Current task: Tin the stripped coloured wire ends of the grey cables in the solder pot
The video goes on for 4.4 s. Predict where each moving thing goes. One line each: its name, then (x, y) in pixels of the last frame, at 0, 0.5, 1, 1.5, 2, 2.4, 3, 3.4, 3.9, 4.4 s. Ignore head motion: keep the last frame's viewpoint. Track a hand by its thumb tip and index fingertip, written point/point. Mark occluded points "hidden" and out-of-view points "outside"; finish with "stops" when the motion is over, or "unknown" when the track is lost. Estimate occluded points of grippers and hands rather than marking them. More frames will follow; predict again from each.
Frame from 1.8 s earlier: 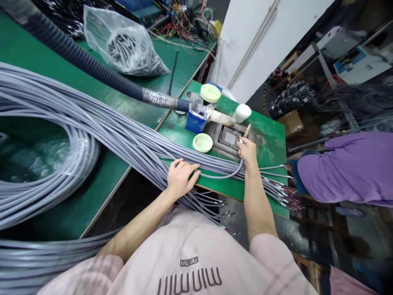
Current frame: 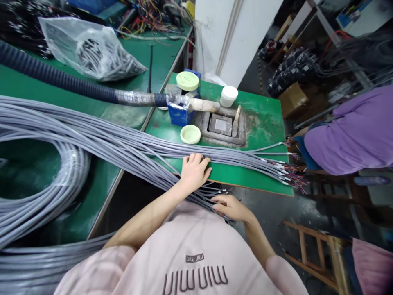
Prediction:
grey cable with stripped coloured wire ends: (219, 208) (249, 174) (230, 184) (213, 189) (212, 186) (216, 185) (218, 191) (217, 191) (216, 192) (224, 170)
left hand: (211, 168)/(209, 162) (212, 177)/(210, 177) (212, 181)/(215, 174) (208, 175)/(204, 181) (197, 164)/(195, 167) (204, 169)/(201, 172) (200, 168)/(200, 169) (192, 161)/(193, 157) (191, 159)/(192, 160) (183, 159)/(185, 155)
right hand: (213, 206)/(209, 203) (248, 175)/(239, 174) (226, 189)/(218, 183) (213, 189)/(206, 185) (211, 186)/(205, 185) (208, 180)/(204, 170) (205, 170)/(199, 163) (198, 163)/(193, 158) (197, 163)/(192, 157) (196, 136)/(191, 135)

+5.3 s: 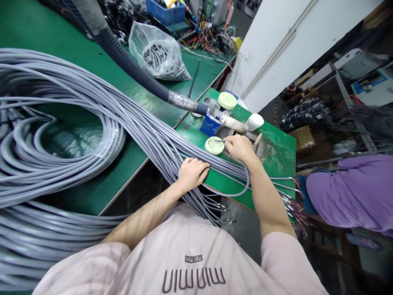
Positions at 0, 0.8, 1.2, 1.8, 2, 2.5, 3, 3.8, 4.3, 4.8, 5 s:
grey cable with stripped coloured wire ends: (248, 178) (259, 173) (258, 173) (258, 173) (262, 177) (248, 204) (240, 207) (237, 201) (242, 182) (242, 178) (247, 177)
left hand: (208, 170)/(211, 168) (209, 169)/(210, 166) (209, 169)/(210, 166) (209, 169)/(210, 166) (208, 169)/(211, 167) (220, 171)/(220, 169) (234, 172)/(230, 171) (229, 166)/(227, 169) (208, 170)/(209, 169) stops
right hand: (227, 142)/(223, 142) (251, 145)/(248, 143) (251, 146)/(247, 143) (250, 146)/(247, 144) (252, 147)/(249, 146) (244, 171)/(236, 164) (234, 175)/(230, 163) (231, 166)/(226, 159) (224, 144)/(219, 143) (220, 145)/(215, 147) (227, 143)/(222, 142)

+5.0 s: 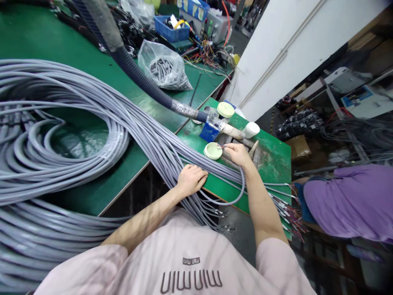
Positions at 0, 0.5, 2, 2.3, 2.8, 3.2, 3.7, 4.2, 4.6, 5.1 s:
grey cable with stripped coloured wire ends: (244, 182) (254, 180) (231, 205) (226, 208) (225, 206) (227, 207) (225, 203) (221, 210) (220, 208) (216, 210)
left hand: (207, 175)/(207, 175) (208, 175)/(209, 175) (224, 170)/(221, 166) (221, 168)/(218, 169) (223, 170)/(219, 169) (223, 174)/(222, 173) (223, 175)/(225, 177) (230, 189)/(227, 194) (229, 186)/(228, 189) (223, 188)/(224, 193)
right hand: (225, 148)/(220, 148) (247, 151)/(244, 149) (224, 169)/(218, 162) (221, 170)/(216, 163) (224, 169)/(221, 160) (225, 179)/(224, 167) (221, 178)/(219, 169) (226, 170)/(225, 181) (236, 165)/(230, 169) (245, 162)/(240, 167)

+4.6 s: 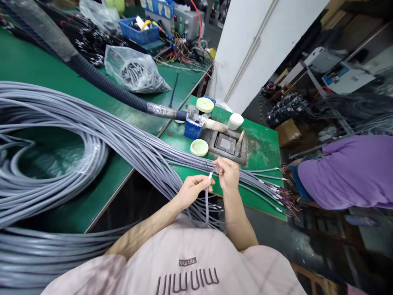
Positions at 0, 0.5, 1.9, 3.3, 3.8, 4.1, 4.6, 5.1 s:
grey cable with stripped coloured wire ends: (207, 203) (203, 205) (207, 204) (215, 203) (241, 152) (228, 148) (219, 146) (224, 144)
left hand: (213, 180)/(214, 183) (207, 183)/(211, 188) (208, 185)/(208, 191) (201, 171)/(205, 175) (185, 163)/(188, 161) (188, 166)/(190, 164) stops
right hand: (218, 158)/(213, 163) (226, 154)/(223, 159) (202, 168)/(205, 171) (204, 186)/(198, 178) (222, 136)/(218, 136) (211, 132)/(208, 134) (203, 131)/(204, 135) (208, 132)/(208, 135)

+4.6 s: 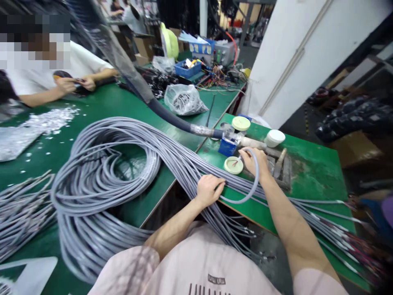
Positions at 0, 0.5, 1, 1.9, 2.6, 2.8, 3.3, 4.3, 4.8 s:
grey cable with stripped coloured wire ends: (256, 166) (263, 164) (302, 165) (288, 166) (284, 166) (301, 176) (255, 229) (247, 230) (251, 229)
left hand: (223, 183)/(225, 182) (224, 184)/(226, 183) (223, 182)/(225, 179) (223, 181)/(224, 179) (223, 181)/(225, 179) (223, 181)/(225, 179) (250, 195)/(256, 205) (242, 194)/(246, 205) (248, 196)/(248, 209)
right hand: (240, 149)/(239, 153) (246, 150)/(244, 153) (288, 155)/(286, 156) (282, 150)/(279, 152) (277, 150)/(273, 153) (285, 156)/(280, 155) (248, 217)/(244, 210) (247, 222)/(239, 212) (243, 209)/(239, 217)

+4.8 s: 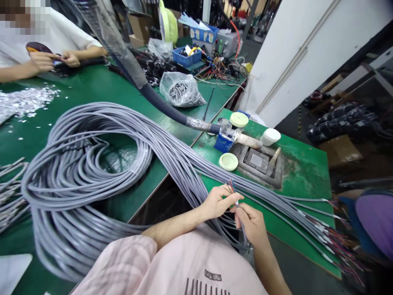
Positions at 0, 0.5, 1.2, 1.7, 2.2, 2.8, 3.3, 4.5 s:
grey cable with stripped coloured wire ends: (243, 228) (244, 229) (245, 220) (242, 220) (241, 220) (241, 221) (243, 223) (242, 224)
left hand: (242, 195)/(241, 207) (238, 200)/(233, 203) (232, 188)/(229, 187) (232, 187)/(228, 187) (230, 186)/(226, 186) (232, 186)/(228, 186) (231, 187)/(227, 187) (231, 187)/(227, 189)
right hand: (236, 207)/(231, 215) (237, 209)/(232, 219) (234, 197)/(231, 205) (231, 198)/(229, 205) (231, 198)/(228, 205) (232, 197)/(226, 199) (235, 197)/(228, 200) (234, 198)/(227, 203)

